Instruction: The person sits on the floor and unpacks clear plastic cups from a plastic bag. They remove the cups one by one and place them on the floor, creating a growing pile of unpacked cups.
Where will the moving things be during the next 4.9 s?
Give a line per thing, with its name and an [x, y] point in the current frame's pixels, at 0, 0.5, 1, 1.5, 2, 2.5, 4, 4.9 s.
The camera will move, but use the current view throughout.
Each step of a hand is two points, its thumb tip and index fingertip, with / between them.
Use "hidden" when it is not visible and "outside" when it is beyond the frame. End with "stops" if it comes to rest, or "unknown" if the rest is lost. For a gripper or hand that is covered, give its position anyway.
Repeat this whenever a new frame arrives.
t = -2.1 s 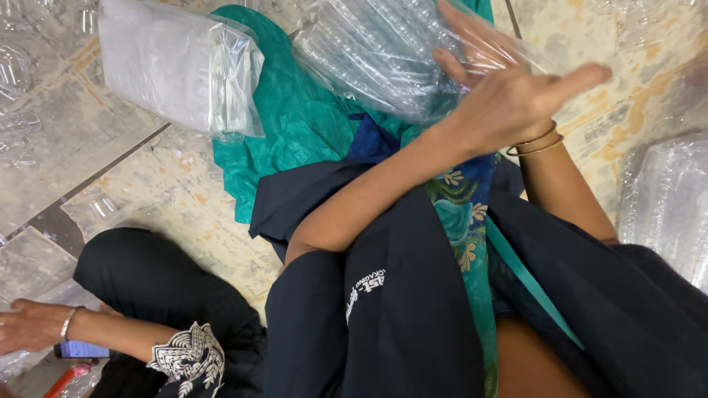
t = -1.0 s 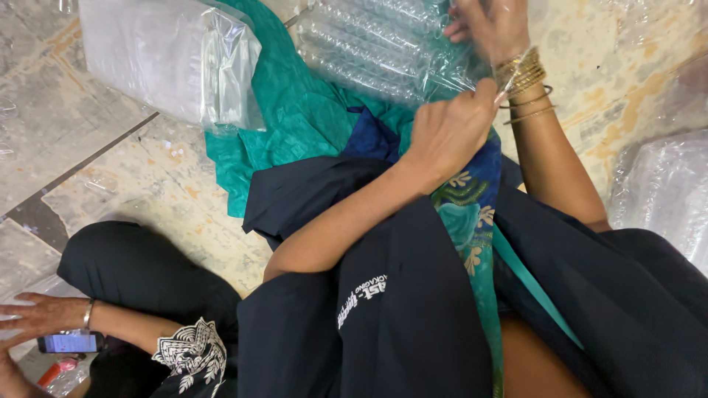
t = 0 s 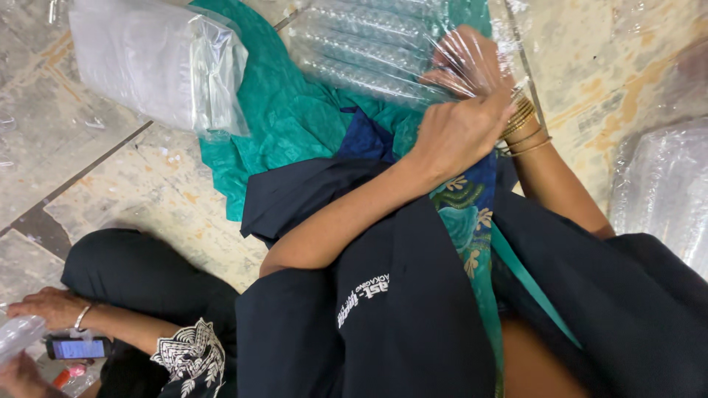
clear plastic bag of stacked cups: [376, 46] [376, 30] [407, 4] [382, 63] [426, 90] [414, 87] [439, 88] [507, 135]
left hand: [509, 111]/[500, 95] [437, 120]/[436, 54] [348, 51]/outside [340, 35]/[337, 9] [369, 78]/outside [392, 112]/[389, 54] [398, 95]/[394, 75] [491, 146]/[565, 12]
right hand: [439, 66]/[455, 49] [512, 7]/outside [482, 16]/outside [486, 71]/[461, 61] [481, 79]/[466, 96] [520, 75]/[538, 34] [470, 145]/[488, 97] [511, 120]/[512, 89]

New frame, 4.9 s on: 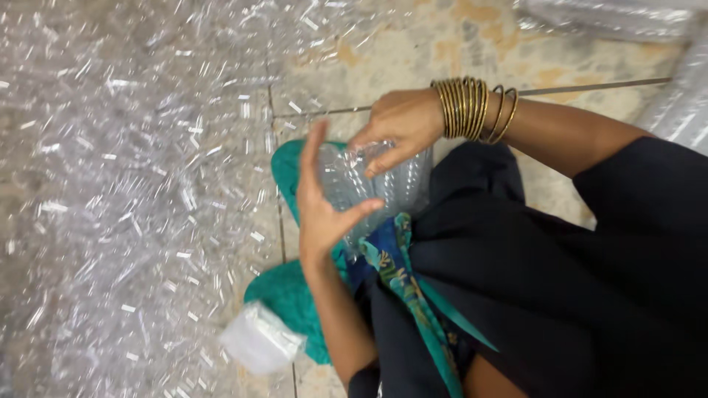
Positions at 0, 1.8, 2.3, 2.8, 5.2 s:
clear plastic bag of stacked cups: [378, 188] outside outside hidden hidden
left hand: [381, 201]/[309, 133] outside outside [315, 173]/[333, 156] unknown
right hand: [377, 172]/[364, 156] [521, 122]/[532, 93] [516, 127]/[526, 100] [530, 120]/[536, 91] [272, 183]/[280, 175]

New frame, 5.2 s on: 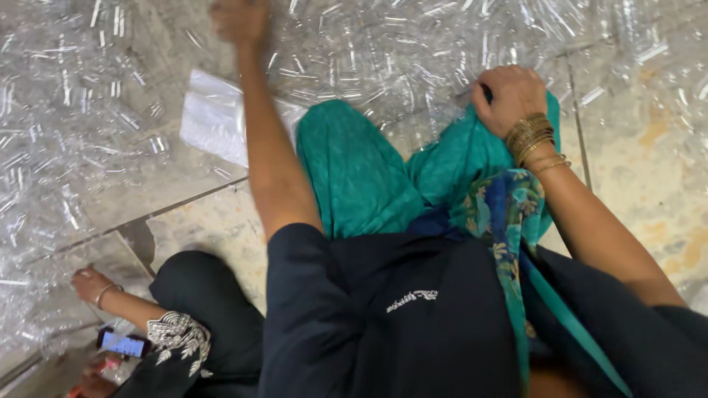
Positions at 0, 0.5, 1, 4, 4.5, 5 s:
stack of clear plastic cups: hidden hidden hidden [387, 143] [430, 171] [398, 152]
right hand: [473, 89]/[483, 93] [484, 87]/[490, 91] [486, 80]/[491, 83] unknown

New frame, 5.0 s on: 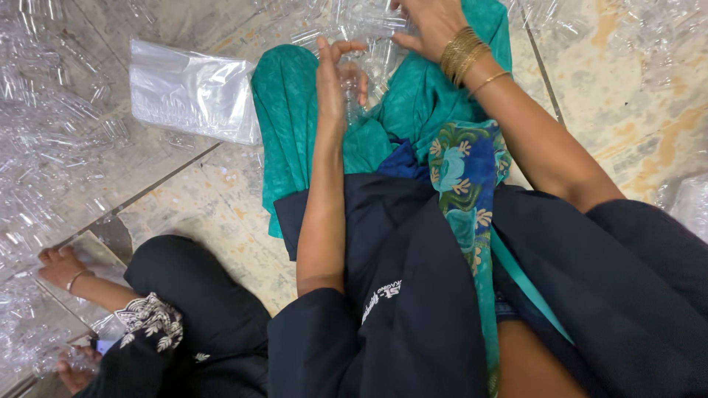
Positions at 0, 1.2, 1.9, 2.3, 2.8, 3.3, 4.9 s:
stack of clear plastic cups: [354, 91] [359, 91] [351, 84] [361, 84] [366, 83] [372, 81] [378, 70]
left hand: [322, 41]/[363, 44] [337, 40]/[368, 81] [330, 44]/[331, 29] [343, 44]/[365, 52] [347, 44]/[376, 63] [345, 45]/[383, 72] [351, 49]/[373, 59]
right hand: [394, 40]/[396, 8] [428, 6]/[435, 12] [375, 29]/outside [427, 8]/[434, 19] [391, 54]/[383, 32] [410, 26]/[415, 23] [417, 35]/[419, 27]

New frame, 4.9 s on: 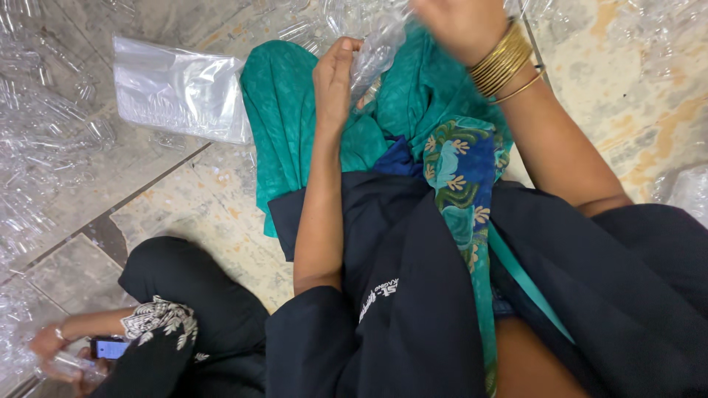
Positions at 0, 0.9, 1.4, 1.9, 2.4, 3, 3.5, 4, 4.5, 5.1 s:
stack of clear plastic cups: [371, 64] [363, 75] [378, 84] [360, 87] [382, 94] [379, 121] [371, 129] [364, 126] [380, 100] [362, 104]
single clear plastic cup: hidden hidden hidden hidden hidden [388, 84] [383, 90] [381, 88] [453, 24] hidden
left hand: [343, 43]/[365, 52] [359, 61]/[373, 45] [368, 64]/[385, 46] [364, 59]/[381, 53] [372, 58]/[392, 66] [371, 54]/[383, 59] [366, 59]/[371, 58] [367, 58]/[364, 56] [360, 53]/[363, 59] [356, 50]/[360, 57]
right hand: [411, 27]/[413, 18] [404, 37]/[390, 10] [404, 60]/[395, 37] outside outside/[465, 10] [394, 59]/[411, 29] [388, 68]/[405, 38] [387, 76]/[401, 41] [460, 20]/[460, 20] [395, 66]/[385, 30]

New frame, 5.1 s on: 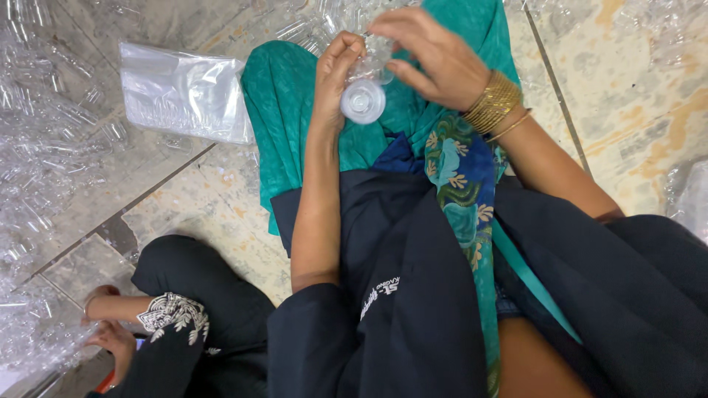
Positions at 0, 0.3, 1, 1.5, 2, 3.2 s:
stack of clear plastic cups: [363, 101] [373, 98] [363, 70] [394, 71] [374, 97] [557, 171]
left hand: [355, 47]/[359, 54] [358, 45]/[364, 55] [337, 42]/[346, 50] [346, 44]/[351, 52] [319, 47]/[320, 47] [259, 16]/[263, 26]
right hand: [393, 61]/[382, 25] [396, 83]/[369, 47] outside/[442, 26] [435, 59]/[453, 26] [359, 127]/[360, 65] [547, 200]/[579, 176]

